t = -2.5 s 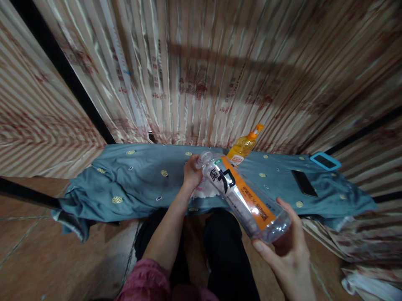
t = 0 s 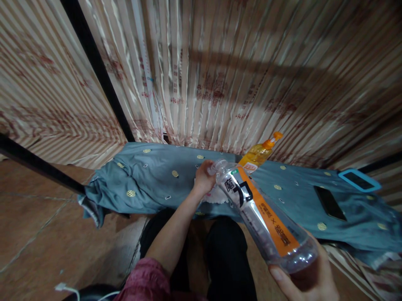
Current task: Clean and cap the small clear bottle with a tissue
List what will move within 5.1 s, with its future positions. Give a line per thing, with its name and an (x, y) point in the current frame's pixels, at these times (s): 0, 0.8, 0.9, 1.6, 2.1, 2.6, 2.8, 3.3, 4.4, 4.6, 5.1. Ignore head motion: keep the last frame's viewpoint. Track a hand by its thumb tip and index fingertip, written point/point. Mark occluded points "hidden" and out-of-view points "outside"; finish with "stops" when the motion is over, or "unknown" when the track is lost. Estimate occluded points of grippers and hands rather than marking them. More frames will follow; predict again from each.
right hand: (269, 251)/(296, 229) (269, 253)/(305, 226) (270, 253)/(306, 226) (269, 252)/(312, 224) (271, 251)/(310, 223) (268, 253)/(306, 222) stops

